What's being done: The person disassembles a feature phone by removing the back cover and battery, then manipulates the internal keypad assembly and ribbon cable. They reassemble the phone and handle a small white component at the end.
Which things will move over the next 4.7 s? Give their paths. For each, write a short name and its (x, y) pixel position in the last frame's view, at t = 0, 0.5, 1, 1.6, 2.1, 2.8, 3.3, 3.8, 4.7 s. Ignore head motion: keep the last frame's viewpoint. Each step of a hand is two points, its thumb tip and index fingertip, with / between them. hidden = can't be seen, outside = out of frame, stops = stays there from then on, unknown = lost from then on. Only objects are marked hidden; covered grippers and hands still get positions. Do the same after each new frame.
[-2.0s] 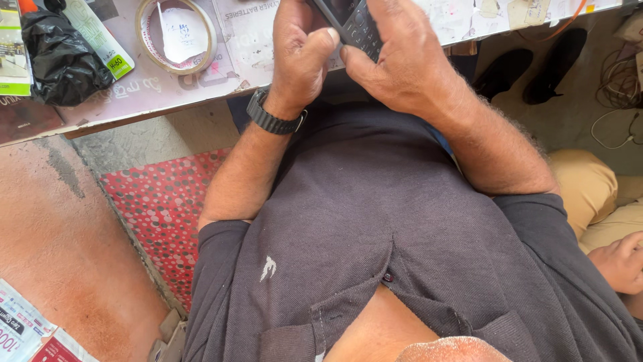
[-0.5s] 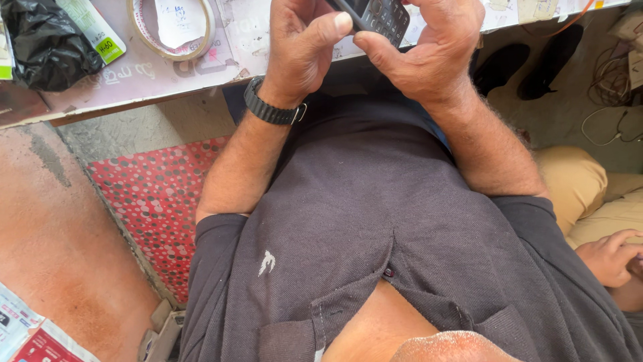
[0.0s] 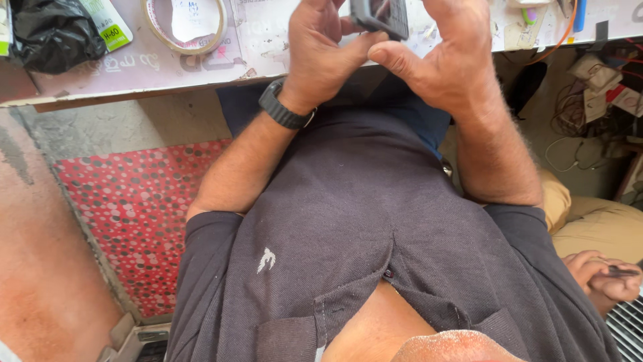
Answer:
feature phone body with white keypad board: (374, 14) (387, 17) (380, 21) (378, 14) (377, 9) (377, 21) (376, 28) (367, 26) (371, 23)
dark grey phone front cover with keys: (388, 14) (397, 15) (393, 23) (386, 12) (383, 9) (380, 19) (381, 26) (370, 24) (362, 21)
left hand: (380, 36)/outside (398, 44)/outside (363, 28)/outside (374, 38)/outside (363, 35)/outside (360, 43)/outside (364, 51)/outside (354, 36)/outside unknown
right hand: (382, 61)/outside (390, 48)/outside (387, 59)/(401, 17) (398, 53)/(394, 3) (390, 48)/outside (398, 47)/(400, 17) (407, 29)/(398, 29) (390, 58)/(407, 11) (377, 43)/(399, 10)

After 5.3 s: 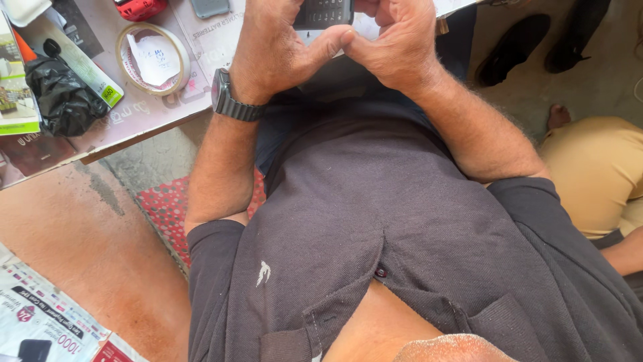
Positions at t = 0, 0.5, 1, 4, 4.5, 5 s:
feature phone body with white keypad board: (332, 12) (342, 7) (342, 5) hidden hidden outside
dark grey phone front cover with keys: (321, 12) (329, 4) (332, 2) hidden (273, 40) (192, 29)

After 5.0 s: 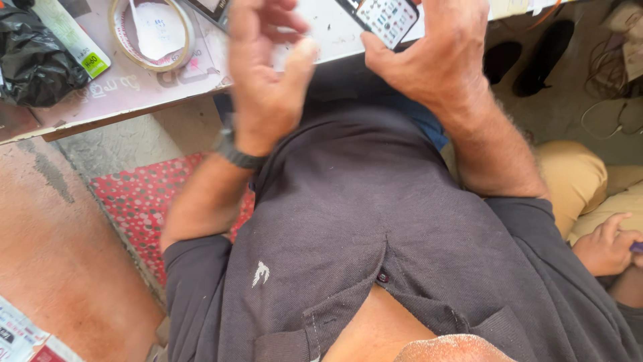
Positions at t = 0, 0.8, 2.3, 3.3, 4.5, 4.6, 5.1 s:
feature phone body with white keypad board: (376, 10) (342, 21) (357, 24) (352, 14) stops
left hand: (318, 46)/(293, 4) (329, 30)/outside (346, 37)/(372, 12) (344, 36)/outside (344, 28)/outside (343, 21)/outside (337, 14)/outside
right hand: (381, 38)/(408, 0) (382, 14)/(384, 3) (386, 21)/(396, 26) (377, 13)/outside (380, 15)/outside (378, 14)/outside (381, 21)/outside

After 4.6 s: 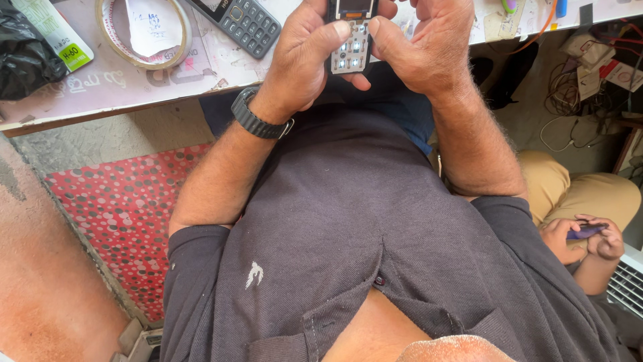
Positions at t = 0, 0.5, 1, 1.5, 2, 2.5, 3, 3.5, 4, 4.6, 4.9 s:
left hand: (342, 27)/outside (337, 19)/(366, 1) (334, 20)/outside (332, 16)/(366, 10) (336, 27)/(362, 14) (334, 23)/outside (330, 21)/outside (332, 23)/outside (332, 27)/outside (331, 36)/outside (335, 37)/(364, 2)
right hand: (377, 22)/(383, 4) (380, 30)/(388, 0) (377, 29)/(385, 1) (373, 27)/(373, 8) (373, 33)/(364, 27) (369, 27)/(356, 13) (371, 32)/outside (378, 37)/outside (380, 40)/outside (381, 34)/(381, 11) (395, 14)/(388, 5)

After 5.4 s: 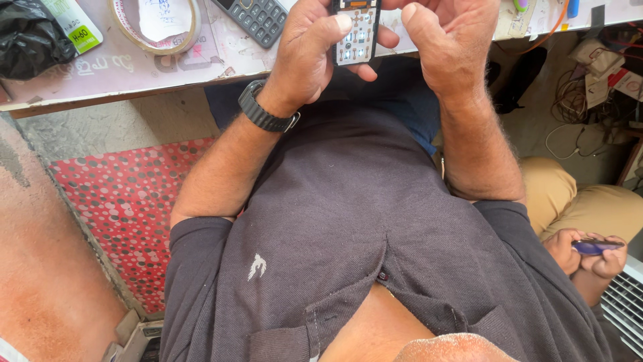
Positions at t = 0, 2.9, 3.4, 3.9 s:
left hand: (343, 17)/outside (357, 31)/(339, 10) (323, 28)/outside (294, 85)/(201, 39)

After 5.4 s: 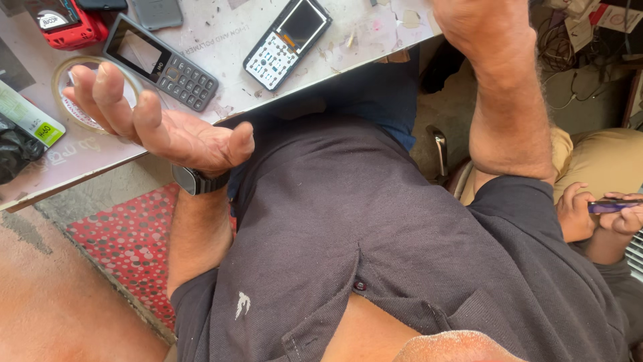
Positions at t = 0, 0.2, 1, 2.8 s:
small white component: hidden (378, 15) (333, 53) (361, 38)
left hand: (239, 123)/(144, 95) (265, 89)/(241, 66) (332, 65)/(326, 56) (358, 31)/(359, 32)

